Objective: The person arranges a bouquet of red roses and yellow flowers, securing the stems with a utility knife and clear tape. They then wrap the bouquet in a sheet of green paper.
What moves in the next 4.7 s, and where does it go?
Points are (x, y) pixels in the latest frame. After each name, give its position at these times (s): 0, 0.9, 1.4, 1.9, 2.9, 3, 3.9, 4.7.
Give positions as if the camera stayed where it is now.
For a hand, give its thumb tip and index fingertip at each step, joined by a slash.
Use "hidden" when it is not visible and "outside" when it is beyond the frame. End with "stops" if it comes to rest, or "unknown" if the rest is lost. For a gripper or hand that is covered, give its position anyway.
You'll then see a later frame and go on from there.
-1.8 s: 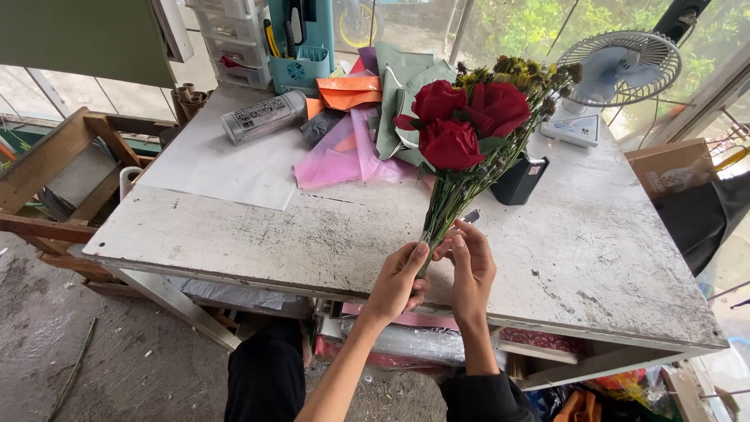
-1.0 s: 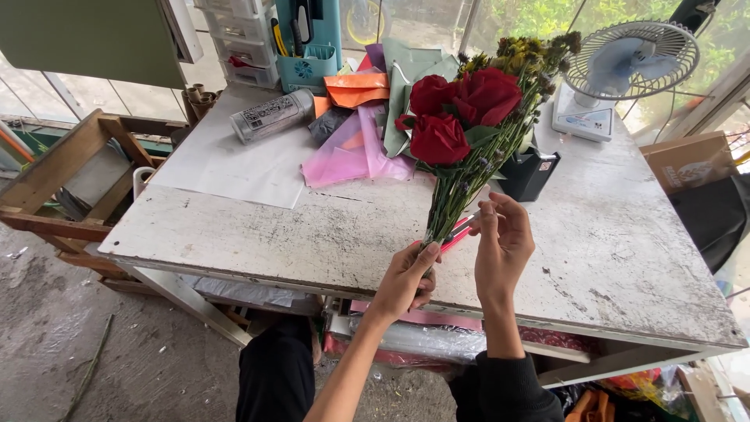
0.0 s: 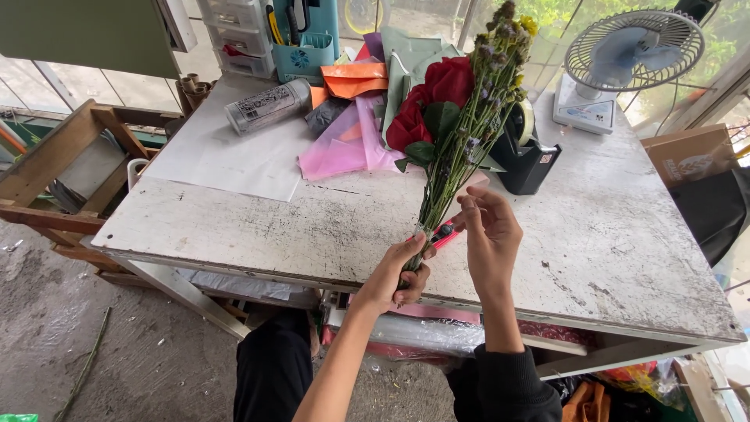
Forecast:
bouquet of red roses and yellow flowers: (455, 141) (452, 143) (456, 141) (456, 133) (478, 139) (479, 139) (477, 138) (468, 138)
left hand: (420, 233)/(429, 258) (414, 229)/(424, 256) (437, 230)/(440, 251) (451, 238)/(442, 258) stops
right hand: (468, 202)/(468, 189) (459, 201)/(453, 195) (483, 196)/(478, 189) (464, 198)/(465, 185) (485, 187)/(482, 184) (485, 186)/(484, 183) (490, 185)/(490, 183) (516, 178)/(516, 172)

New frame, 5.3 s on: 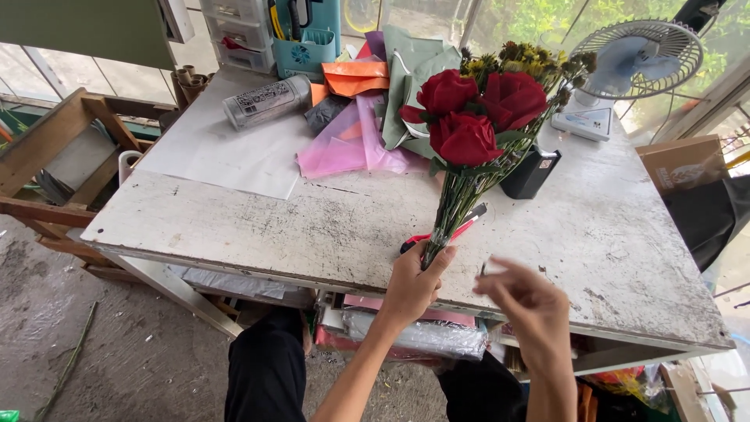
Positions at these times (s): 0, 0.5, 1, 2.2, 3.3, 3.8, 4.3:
red utility knife: (445, 233) (445, 233) (445, 233) (445, 233) (492, 243) (466, 292) (472, 294)
left hand: (453, 251)/(455, 257) (454, 251)/(453, 260) (459, 257)/(460, 250) (436, 242)/(449, 251) stops
right hand: (487, 287)/(487, 261) (424, 394)/(429, 358) (492, 269)/(492, 256) (474, 229)/(474, 231) (474, 262)/(501, 245) (460, 315)/(478, 283) (461, 314)/(480, 287)

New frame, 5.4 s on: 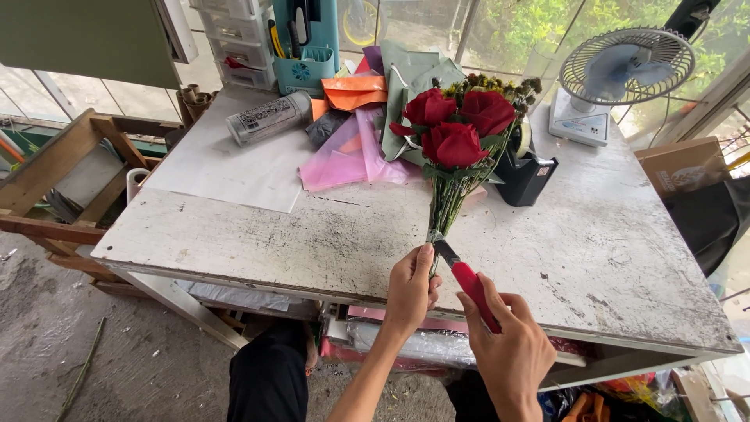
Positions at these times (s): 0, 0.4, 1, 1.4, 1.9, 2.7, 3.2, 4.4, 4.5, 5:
bouquet of red roses and yellow flowers: (457, 152) (458, 173) (476, 173) (470, 168) (468, 155) (471, 167) (637, 263) (447, 166) (447, 170) (439, 173)
red utility knife: (469, 282) (582, 239) (498, 260) (510, 274) stops
left hand: (429, 246)/(432, 273) (421, 273)/(439, 287) (436, 282)/(448, 295) (443, 289)/(466, 294) (441, 280)/(455, 286) (450, 312)/(421, 261) (538, 398)/(478, 301) (416, 279)/(432, 278) (418, 278)/(430, 282) (426, 278)/(437, 259)
right hand: (460, 300)/(480, 278) (565, 248)/(603, 242) (485, 270)/(510, 254) (471, 339)/(433, 320) (464, 374)/(401, 369) (468, 284)/(459, 288) (355, 329)/(350, 318) (394, 408)/(400, 375) (388, 411)/(394, 399) (506, 334)/(500, 326)

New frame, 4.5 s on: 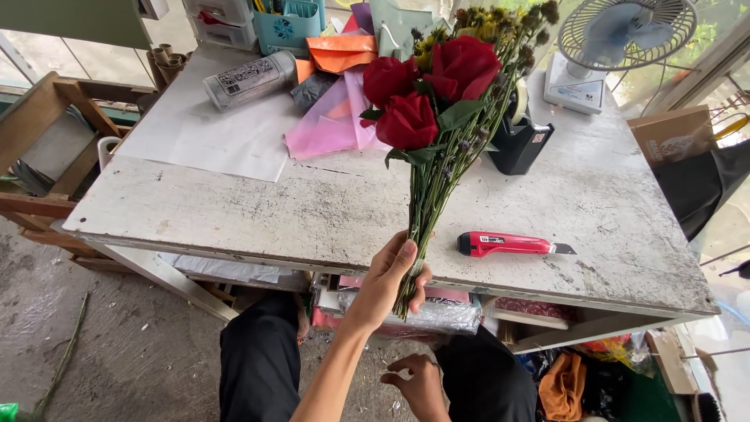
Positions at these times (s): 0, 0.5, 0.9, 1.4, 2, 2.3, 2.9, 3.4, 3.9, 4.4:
bouquet of red roses and yellow flowers: (445, 134) (437, 137) (430, 120) (422, 133) (416, 141) (419, 145) (429, 139) (441, 137) (438, 138) (458, 135)
red utility knife: (512, 244) (512, 244) (510, 239) (508, 226) (454, 302) (454, 301) (497, 246) (492, 229) (514, 241) (514, 241)
left hand: (414, 248)/(426, 252) (422, 248)/(432, 229) (418, 221)/(425, 202) (425, 214)/(430, 207) (428, 219)/(430, 221) (426, 218)/(432, 219) (425, 220)/(432, 213) (423, 221)/(434, 205) (422, 220)/(432, 205) (430, 222)/(437, 206)
right hand: (380, 378)/(386, 367) (500, 303)/(493, 295) (494, 223)/(507, 262) (499, 240)/(503, 240) (454, 321)/(458, 287) (453, 320)/(457, 285) (486, 255)/(507, 241) (484, 233)/(499, 220) (471, 224)/(470, 215) (435, 208)/(447, 202)

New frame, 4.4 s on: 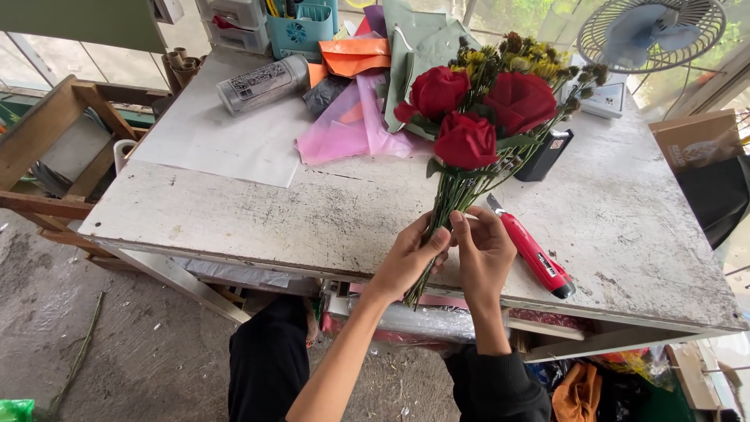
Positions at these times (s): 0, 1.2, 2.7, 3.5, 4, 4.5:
bouquet of red roses and yellow flowers: (478, 141) (453, 143) (466, 154) (456, 155) stops
left hand: (449, 230)/(455, 213) (450, 215)/(457, 223) (442, 235)/(451, 239) stops
right hand: (453, 215)/(466, 208) (449, 227)/(456, 205) (463, 218)/(464, 201) (479, 217)/(475, 215) (480, 212)/(484, 204) (456, 222)/(462, 201)

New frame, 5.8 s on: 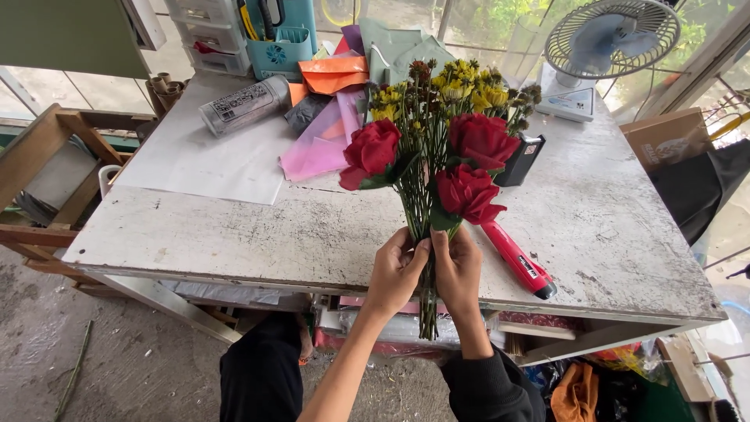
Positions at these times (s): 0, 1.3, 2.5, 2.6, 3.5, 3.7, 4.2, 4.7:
bouquet of red roses and yellow flowers: (434, 166) (425, 172) stops
left hand: (425, 244)/(428, 232) (417, 232)/(413, 228) (425, 238)/(419, 223) (423, 236)/(421, 222) (423, 250)/(417, 241) (424, 246)/(419, 237) (421, 243)/(415, 249) (411, 244)/(393, 276)
right hand: (439, 228)/(430, 229) (433, 226)/(425, 242) (437, 236)/(429, 236) (438, 237)/(430, 235) (441, 236)/(431, 251) (440, 236)/(427, 255) (440, 243)/(429, 261) (441, 234)/(433, 257)

